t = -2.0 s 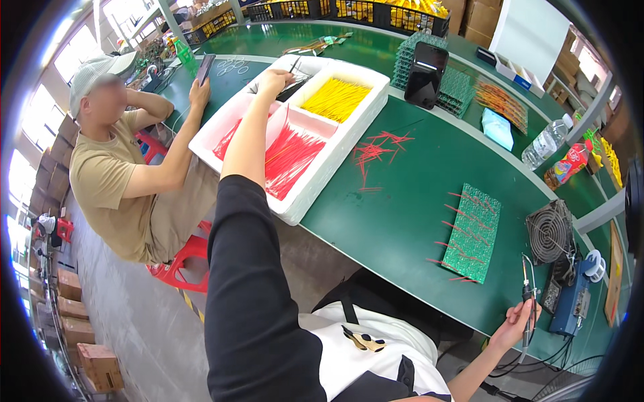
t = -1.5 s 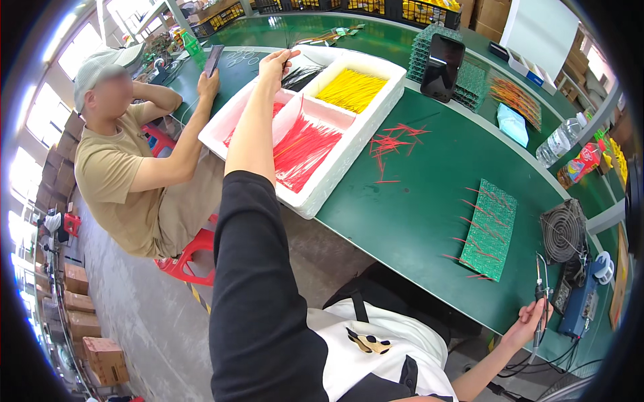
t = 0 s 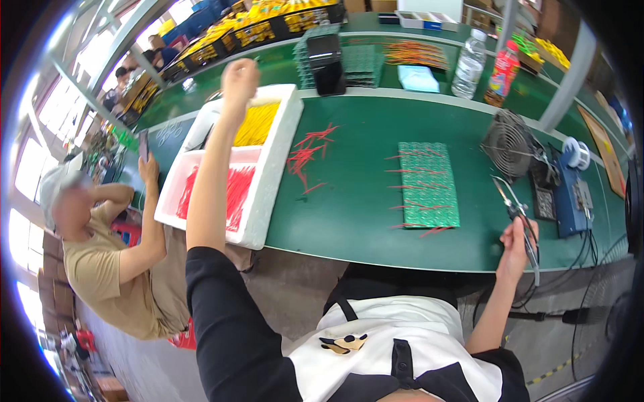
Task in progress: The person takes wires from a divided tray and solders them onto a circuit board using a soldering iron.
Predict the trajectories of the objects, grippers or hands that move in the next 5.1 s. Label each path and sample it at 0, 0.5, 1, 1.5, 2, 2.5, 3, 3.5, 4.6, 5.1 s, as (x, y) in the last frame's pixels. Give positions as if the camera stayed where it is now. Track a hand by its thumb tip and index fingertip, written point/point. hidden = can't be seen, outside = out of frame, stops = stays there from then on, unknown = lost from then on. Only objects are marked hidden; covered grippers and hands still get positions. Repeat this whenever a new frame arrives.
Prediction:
soldering iron: (517, 214) (516, 217) (519, 213) (483, 179) (467, 177) (459, 205) (454, 199) stops
bunch of black wires: (254, 62) (408, 127) (384, 146) (378, 154) stops
left hand: (253, 62)/(257, 65) (405, 134)/(401, 132) (388, 150)/(386, 152) (387, 160)/(384, 162) (383, 166)/(382, 168) (382, 173)/(382, 172) stops
right hand: (520, 218)/(518, 221) (516, 217)/(514, 222) (519, 216)/(517, 217) (485, 177)/(486, 183) (467, 179)/(472, 182) (454, 209)/(463, 202) (451, 203)/(458, 195) (449, 204)/(456, 198) (452, 200)/(458, 197) (453, 200)/(460, 197)

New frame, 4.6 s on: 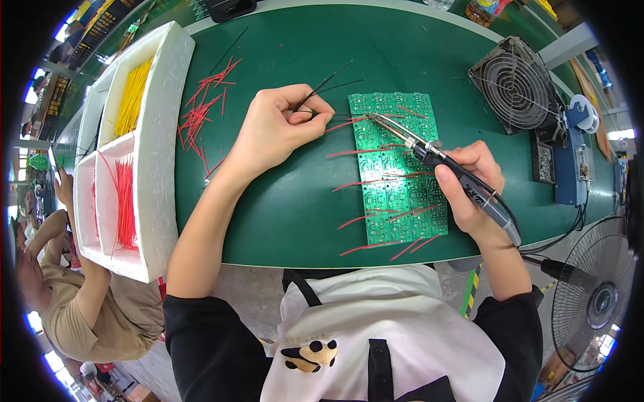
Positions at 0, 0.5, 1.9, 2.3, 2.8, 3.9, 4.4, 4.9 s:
soldering iron: (441, 163) (442, 164) (450, 168) (453, 170) (510, 183) (530, 180) (520, 171) (471, 206)
bunch of black wires: (311, 96) (309, 97) (308, 97) (309, 96) (317, 96) (240, 123) (304, 140) (311, 134)
left hand: (320, 120)/(319, 119) (320, 122)/(319, 121) (317, 124)/(317, 123) (317, 125)/(319, 122) (314, 90)/(320, 112) (237, 130)/(242, 121) (313, 141)/(310, 140) (326, 137)/(326, 133)
right hand: (436, 169)/(445, 162) (440, 169)/(449, 163) (446, 173)/(455, 162) (454, 175)/(464, 166) (517, 196)/(519, 188) (529, 182)/(529, 184) (520, 177)/(519, 177) (475, 207)/(479, 205)

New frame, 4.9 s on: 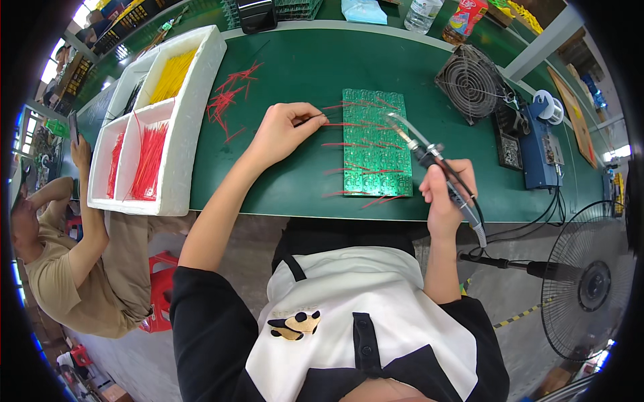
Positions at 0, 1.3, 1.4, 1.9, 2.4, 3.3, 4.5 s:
soldering iron: (432, 166) (402, 163) (401, 164) (400, 160) (397, 161) (404, 163) (404, 166)
bunch of black wires: (310, 119) (314, 110) (313, 111) (313, 111) (313, 111) (314, 113) (297, 104)
right hand: (434, 165)/(439, 166) (398, 163)/(407, 165) (397, 164)/(406, 166) (397, 162)/(405, 163) (395, 163)/(403, 165) (402, 166)/(410, 166) (404, 169)/(412, 171)

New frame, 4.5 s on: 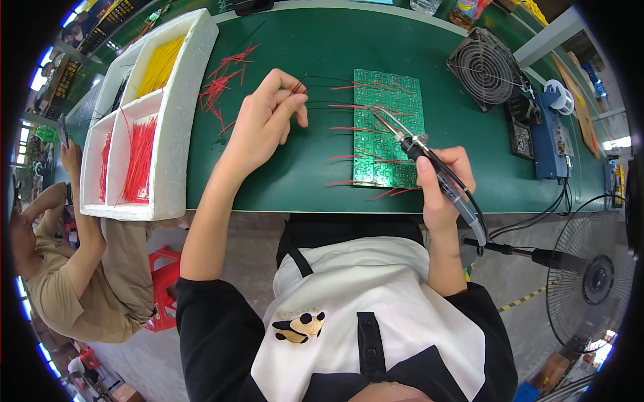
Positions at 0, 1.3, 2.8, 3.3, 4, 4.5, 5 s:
soldering iron: (421, 156) (417, 175) (420, 184) (490, 163) (502, 147) (486, 158) (441, 172)
green circuit board with red wires: (388, 129) (388, 129) (388, 129) (388, 129) (391, 116) stops
bunch of black wires: (300, 87) (312, 116) (314, 119) (271, 119) (365, 169) (328, 124) (322, 139)
left hand: (302, 95)/(299, 100) (327, 127)/(325, 124) (327, 129)/(326, 126) (289, 123)/(287, 124) (371, 174)/(358, 165) (335, 127)/(327, 129) (329, 138)/(329, 137)
right hand: (420, 159)/(429, 161) (419, 180)/(427, 179) (419, 187)/(428, 185) (490, 168)/(494, 169) (500, 147)/(501, 152) (487, 159)/(489, 162) (445, 175)/(449, 178)

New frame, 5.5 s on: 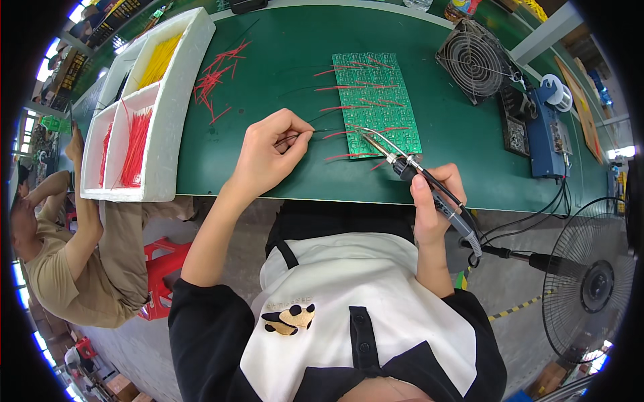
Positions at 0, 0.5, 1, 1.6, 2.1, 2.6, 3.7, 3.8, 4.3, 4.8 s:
soldering iron: (413, 174) (415, 174) (414, 178) (414, 178) (419, 183) (488, 171) (432, 178) (426, 179) (491, 175) (491, 163)
bunch of black wires: (298, 135) (308, 136) (316, 144) (313, 144) (314, 146) (312, 144) (312, 146) (309, 145) (310, 138) (288, 131)
left hand: (306, 136)/(304, 135) (318, 135)/(316, 135) (325, 143)/(324, 139) (324, 142)/(319, 142) (324, 142)/(320, 143) (321, 140)/(318, 141) (322, 145)/(318, 145) (321, 144)/(318, 144) (318, 144)/(316, 143) (294, 131)/(290, 129)
right hand: (416, 177)/(425, 182) (420, 175)/(427, 181) (417, 179)/(426, 183) (416, 180)/(424, 184) (420, 187)/(429, 191) (490, 175)/(494, 178) unknown

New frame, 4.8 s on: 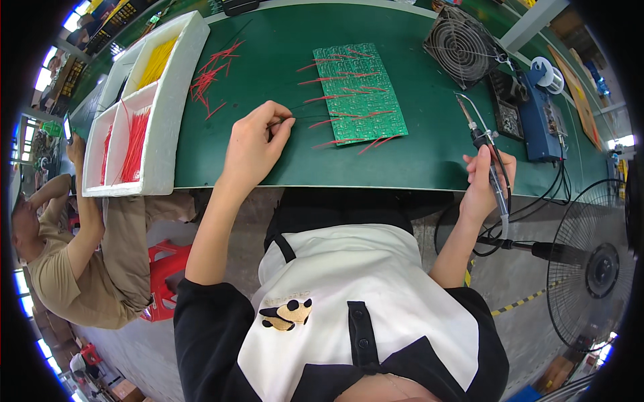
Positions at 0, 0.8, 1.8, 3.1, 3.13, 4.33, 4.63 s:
soldering iron: (483, 145) (480, 139) (480, 140) (464, 152) (456, 154) (389, 167) (388, 169)
bunch of black wires: (282, 122) (295, 121) (310, 124) (298, 121) (297, 121) (314, 133) (313, 134)
left hand: (287, 121)/(283, 119) (302, 127)/(298, 125) (307, 125)/(307, 121) (309, 127)/(299, 121) (303, 125)/(296, 121) (304, 131)/(304, 130) (304, 132)/(302, 130)
right hand: (485, 148)/(489, 152) (480, 145)/(484, 148) (479, 143)/(485, 146) (464, 155)/(470, 157) (456, 157)/(461, 158) (394, 168)/(403, 174) (393, 172)/(402, 175)

